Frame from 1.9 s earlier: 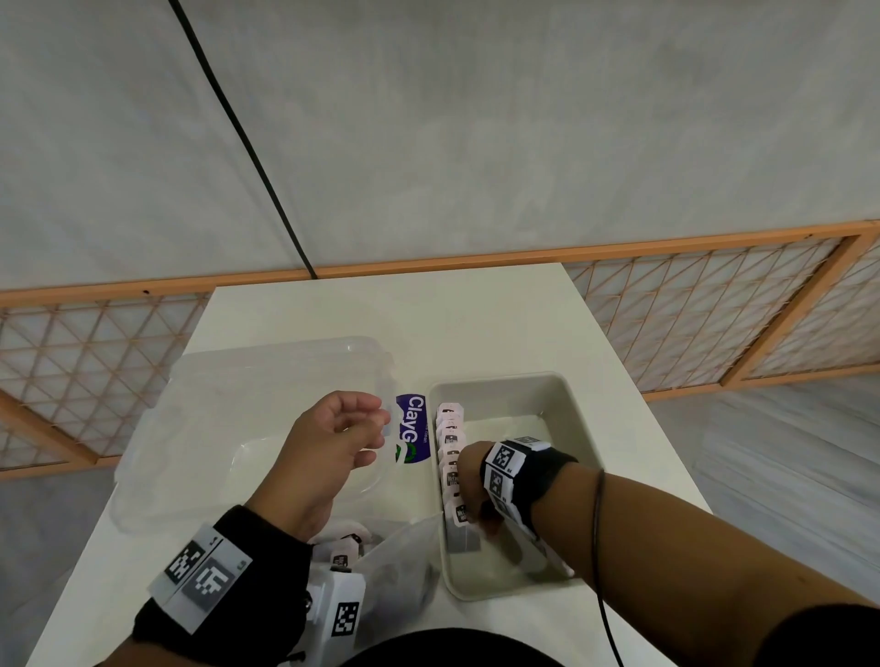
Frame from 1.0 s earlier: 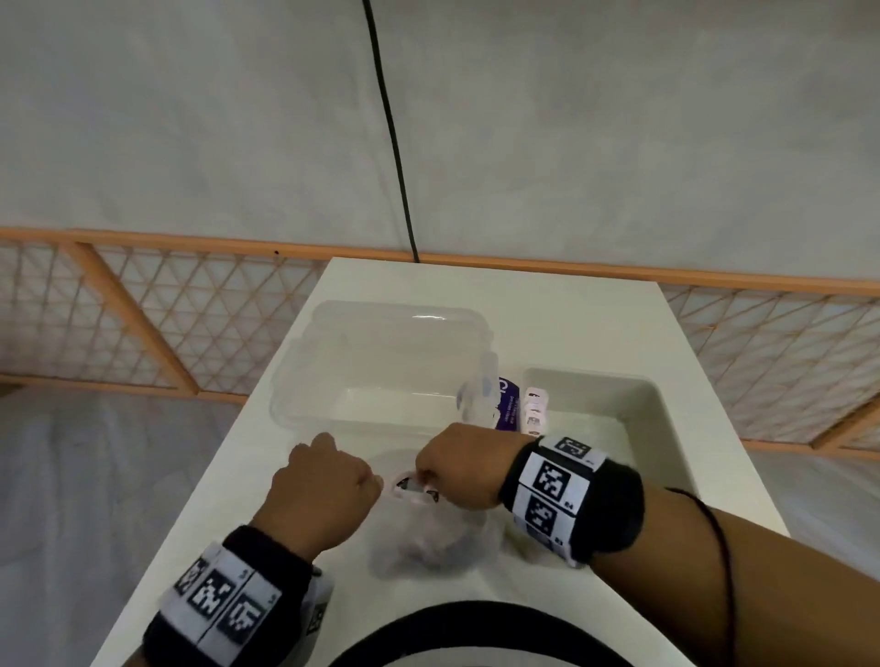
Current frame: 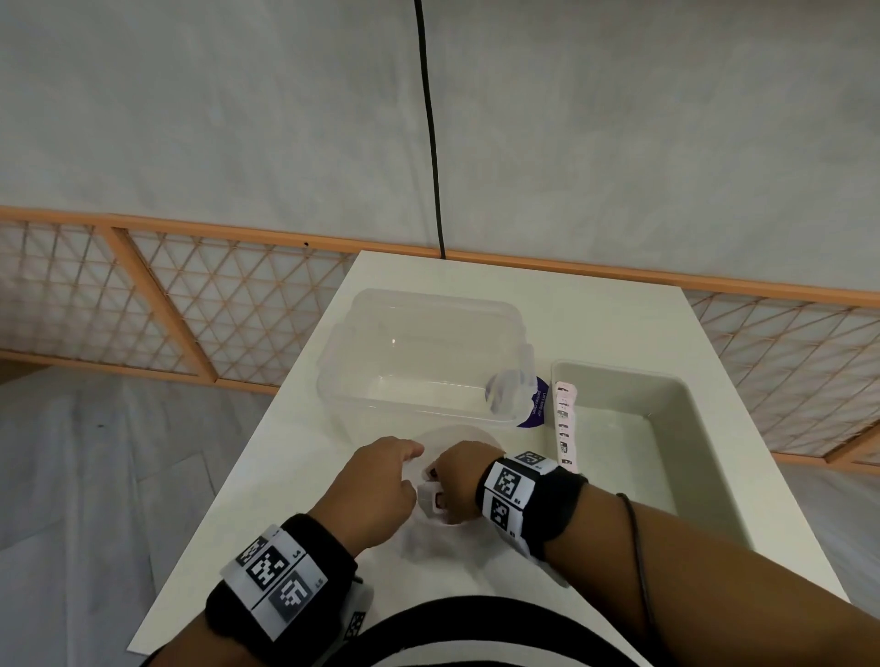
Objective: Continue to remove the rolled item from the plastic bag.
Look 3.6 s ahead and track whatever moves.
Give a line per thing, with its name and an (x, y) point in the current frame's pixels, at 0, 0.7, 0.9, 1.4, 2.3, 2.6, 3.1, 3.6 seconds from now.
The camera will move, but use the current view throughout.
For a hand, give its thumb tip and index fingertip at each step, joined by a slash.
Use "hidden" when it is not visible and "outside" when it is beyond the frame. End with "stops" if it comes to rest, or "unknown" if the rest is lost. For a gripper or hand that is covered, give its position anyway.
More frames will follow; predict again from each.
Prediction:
translucent plastic bag: (443, 529) (449, 513) (477, 512) stops
gray sachet with pink tag: hidden (458, 428) (492, 369) (571, 337) (574, 483) (585, 461) (601, 403) (599, 375)
gray sachet with pink tag: hidden (494, 462) (521, 419) (549, 391) (532, 395) (541, 410) (577, 427) (578, 413)
left hand: (409, 475)/(425, 435) (430, 479)/(426, 424) (502, 439)/(479, 383) (541, 404)/(545, 389) (522, 399)/(523, 387) (534, 391)/(538, 399) (583, 414)/(578, 424) (573, 391)/(570, 401)
right hand: (426, 501)/(440, 484) (467, 445)/(468, 427) (500, 396)/(499, 381) (576, 336)/(577, 335) (598, 473)/(587, 469) (589, 439)/(586, 442) (595, 375)/(593, 376) (591, 348)/(590, 346)

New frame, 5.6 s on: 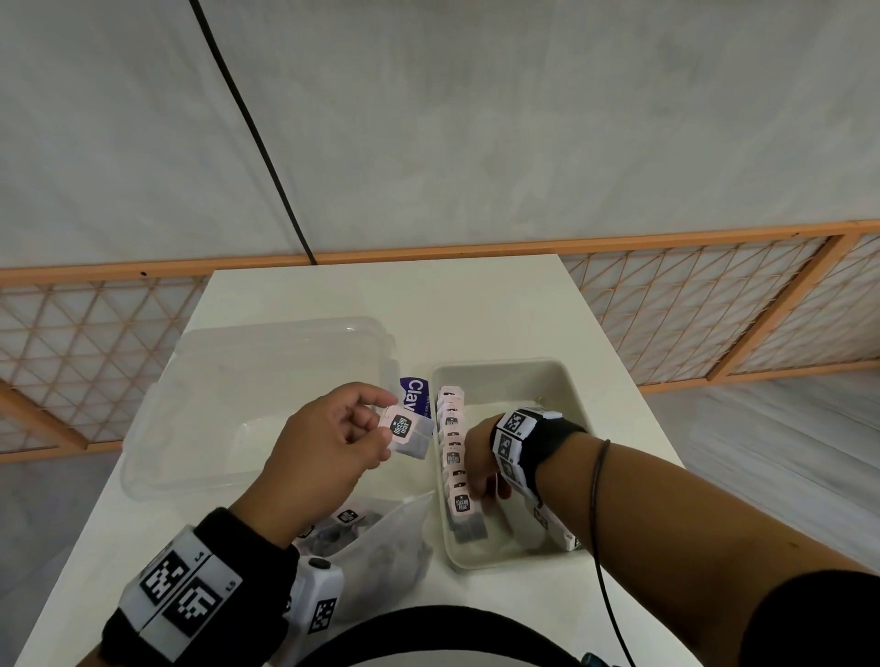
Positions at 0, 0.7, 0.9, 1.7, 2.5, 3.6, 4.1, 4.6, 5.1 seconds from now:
translucent plastic bag: (377, 557) (377, 557) (377, 557) (377, 557) (377, 557) (377, 557) (377, 557) (332, 593) (320, 608)
gray sachet with pink tag: (407, 432) (418, 433) (438, 434) (473, 529) (469, 544) stops
left hand: (385, 431)/(397, 406) (398, 426)/(406, 397) (424, 416)/(424, 394) (402, 436)/(404, 413) (398, 440)/(403, 425) (351, 435)/(354, 430) (236, 534)/(243, 553) (237, 588)/(250, 521) (228, 589)/(231, 523)
right hand: (485, 495)/(487, 497) (427, 397)/(412, 383) (425, 413)/(418, 399) (493, 502)/(476, 503) (508, 506)/(504, 500) (507, 523)/(503, 508) (314, 510)/(307, 521) (287, 580)/(279, 542) (260, 620)/(258, 577)

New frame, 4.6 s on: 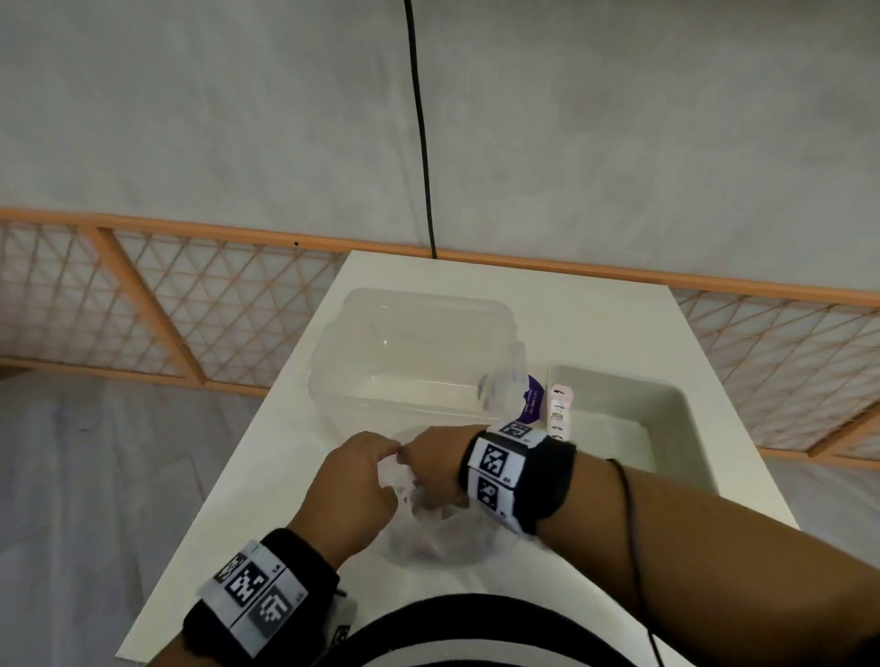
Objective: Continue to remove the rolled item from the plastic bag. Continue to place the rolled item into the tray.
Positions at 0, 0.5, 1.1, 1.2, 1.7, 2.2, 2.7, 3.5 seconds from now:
translucent plastic bag: (435, 529) (424, 540) (429, 533) (425, 528) (432, 520) (466, 515) stops
bunch of gray sachets with pink tags: hidden hidden hidden (406, 498) (433, 455) (460, 394) (514, 379) (533, 349)
gray sachet with pink tag: hidden hidden hidden hidden hidden (483, 352) (570, 357) (579, 329)
left hand: (390, 487)/(402, 440) (385, 485)/(388, 437) (386, 480)/(386, 433) (378, 482)/(385, 435) (384, 478)/(393, 434) (454, 477)/(436, 323) (539, 388)/(546, 340) (558, 333)/(576, 351)
right hand: (423, 494)/(413, 467) (393, 523)/(387, 493) (405, 510)/(391, 495) (412, 496)/(391, 477) (431, 452)/(418, 424) (460, 388)/(452, 363) (538, 348)/(513, 367) (553, 337)/(554, 344)

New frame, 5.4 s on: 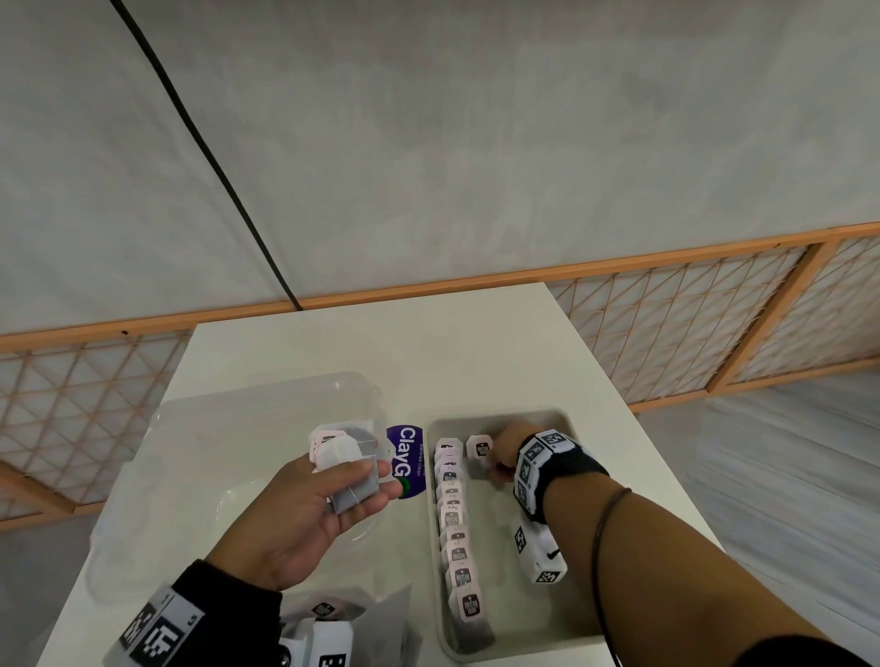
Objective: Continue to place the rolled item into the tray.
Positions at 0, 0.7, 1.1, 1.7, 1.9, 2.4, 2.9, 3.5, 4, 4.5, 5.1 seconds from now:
bunch of gray sachets with pink tags: (345, 463) (358, 461) (367, 449) (347, 434) (352, 433) (353, 435) (348, 431) (355, 428) (366, 428) (369, 424) (365, 430)
gray sachet with pink tag: hidden hidden (399, 462) (416, 412) (391, 435) (400, 442) (398, 437) (404, 438) (421, 443) (428, 445) (485, 451)
left hand: (372, 460)/(380, 447) (376, 485)/(392, 451) (395, 474)/(401, 431) (364, 431)/(370, 414) (376, 433)/(390, 409) (364, 420)/(388, 404) (391, 452)/(381, 410) (400, 461)/(393, 407) (415, 460)/(400, 408) (408, 454)/(403, 403) (396, 443)/(390, 422)

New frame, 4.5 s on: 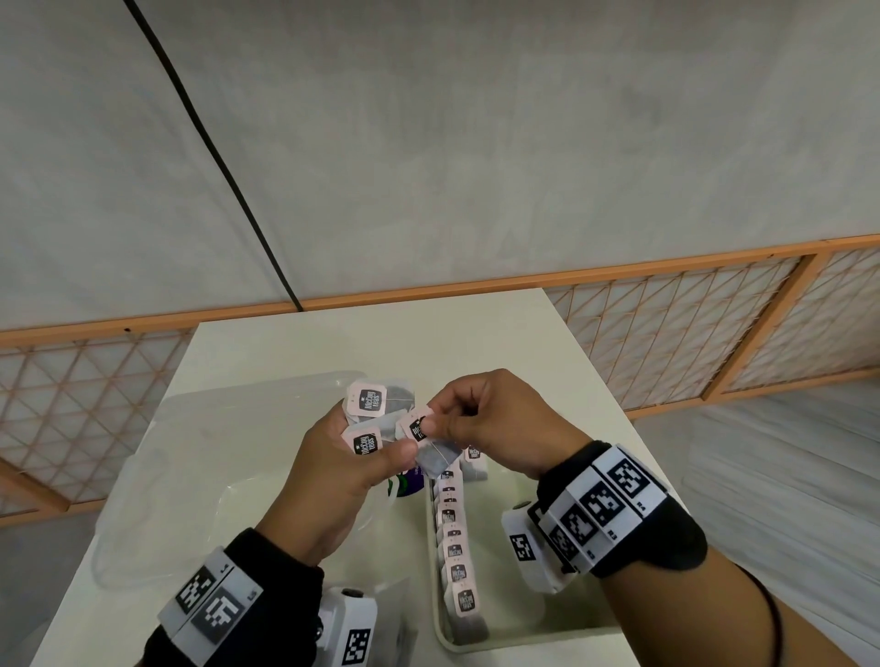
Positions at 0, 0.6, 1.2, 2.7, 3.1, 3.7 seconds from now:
bunch of gray sachets with pink tags: (371, 418) (366, 425) (353, 433) (390, 462) stops
gray sachet with pink tag: (428, 439) (483, 449) (478, 472) hidden hidden hidden
gray sachet with pink tag: hidden hidden hidden (483, 453) (481, 466) (478, 485)
left hand: (408, 448)/(404, 399) (397, 437)/(391, 417) (382, 443)/(380, 425) (402, 463)/(416, 449) (396, 462)/(411, 446) (401, 480)/(411, 445)
right hand: (421, 423)/(425, 423) (483, 438)/(492, 440) (482, 468)/(486, 469) (499, 454)/(498, 460) unknown

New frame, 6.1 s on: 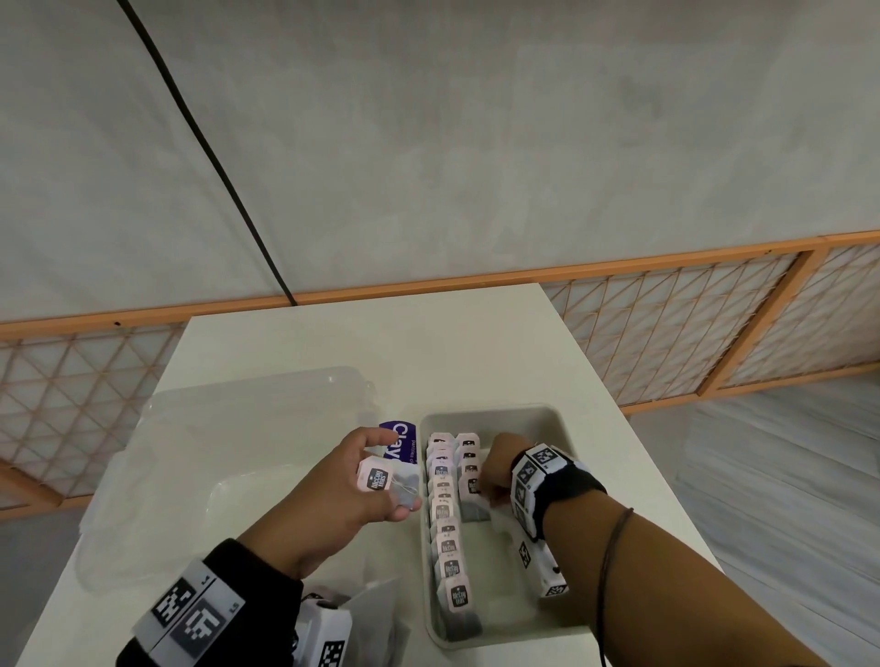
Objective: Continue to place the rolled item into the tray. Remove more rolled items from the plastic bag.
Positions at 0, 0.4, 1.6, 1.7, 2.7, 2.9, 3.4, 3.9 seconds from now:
translucent plastic bag: (369, 619) (369, 619) (369, 619) (369, 619) (369, 619) (369, 619) outside outside
gray sachet with pink tag: (388, 481) (410, 479) hidden hidden (476, 517) stops
left hand: (412, 513)/(405, 438) (421, 501)/(411, 424) (382, 452)/(387, 428) (381, 453)/(386, 429) (341, 459)/(348, 441) (245, 503)/(258, 504) (205, 653)/outside outside/(264, 603)
right hand: (482, 484)/(486, 476) (410, 469)/(413, 462) unknown

